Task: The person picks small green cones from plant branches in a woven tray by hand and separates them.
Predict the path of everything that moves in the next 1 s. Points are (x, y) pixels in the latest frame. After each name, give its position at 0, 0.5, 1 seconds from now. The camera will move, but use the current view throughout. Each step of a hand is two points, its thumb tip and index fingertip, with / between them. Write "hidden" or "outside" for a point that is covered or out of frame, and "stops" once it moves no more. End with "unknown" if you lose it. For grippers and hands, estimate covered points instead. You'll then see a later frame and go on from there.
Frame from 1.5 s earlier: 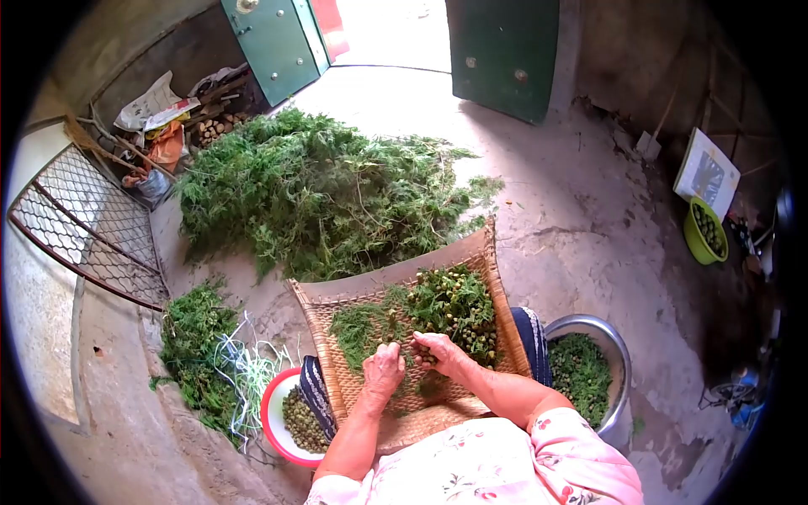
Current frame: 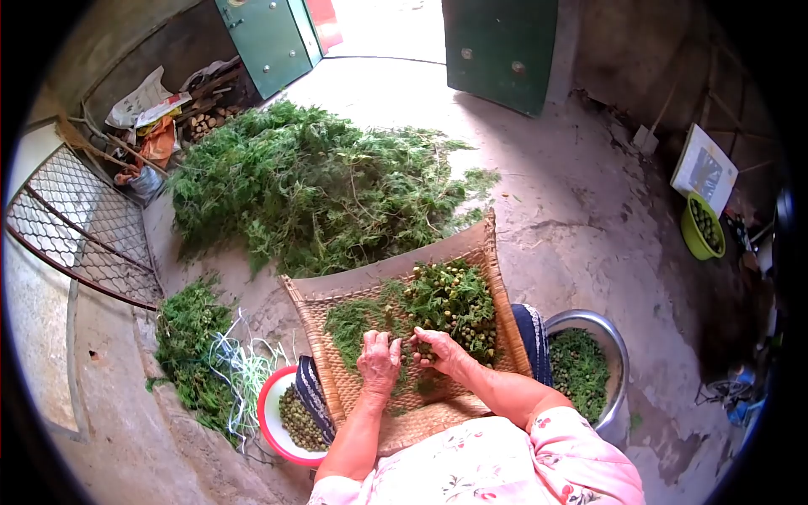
left hand: (398, 342)/(390, 337) (410, 346)/(405, 333) (400, 361)/(398, 360)

